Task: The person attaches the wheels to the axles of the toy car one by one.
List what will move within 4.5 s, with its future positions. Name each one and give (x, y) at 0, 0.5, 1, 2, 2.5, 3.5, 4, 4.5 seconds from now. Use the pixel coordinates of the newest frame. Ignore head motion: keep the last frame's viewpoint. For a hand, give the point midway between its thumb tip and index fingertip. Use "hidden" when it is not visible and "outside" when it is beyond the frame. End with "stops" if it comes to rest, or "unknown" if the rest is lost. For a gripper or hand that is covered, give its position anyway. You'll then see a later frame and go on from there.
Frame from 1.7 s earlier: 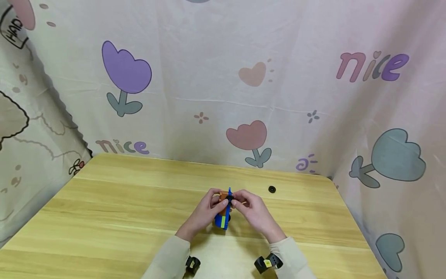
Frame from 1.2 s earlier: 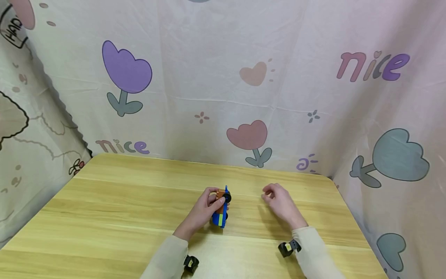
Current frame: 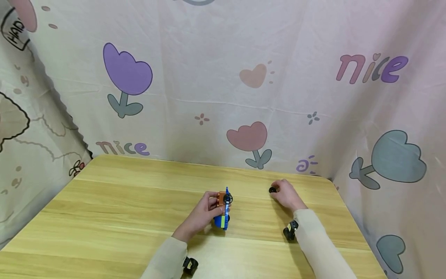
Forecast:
blue and orange toy brick truck: (223, 210) (222, 207) (225, 206) (225, 202) stops
black toy wheel: (272, 190) (271, 192) (268, 194) (261, 199) (258, 202) (248, 207) (242, 211) (237, 215)
right hand: (268, 192) (268, 194) (264, 196) (256, 201) (253, 205) (243, 211) (236, 215) (231, 219)

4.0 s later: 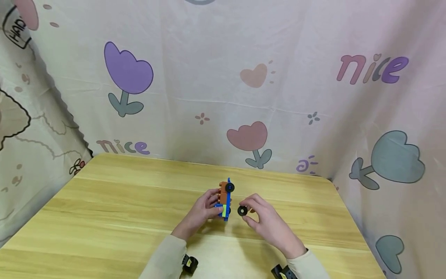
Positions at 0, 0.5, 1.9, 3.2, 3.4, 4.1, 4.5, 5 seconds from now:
black toy wheel: (242, 210) (237, 214) (232, 212) (232, 214) stops
right hand: (236, 214) (231, 218) (227, 216) (228, 214) (228, 215) (229, 216) (228, 217) (232, 214)

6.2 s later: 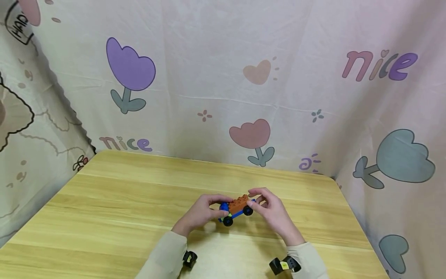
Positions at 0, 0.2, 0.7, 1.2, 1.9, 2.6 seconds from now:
blue and orange toy brick truck: (236, 209) (235, 211) (235, 206) (234, 203) (230, 193) (227, 182)
black toy wheel: (228, 221) (226, 223) (223, 214) (222, 209) (219, 197) (217, 187)
left hand: (227, 209) (226, 210) (220, 203) (214, 201) (211, 191) (208, 181)
right hand: (245, 199) (242, 203) (243, 207) (243, 205) (238, 194) (235, 182)

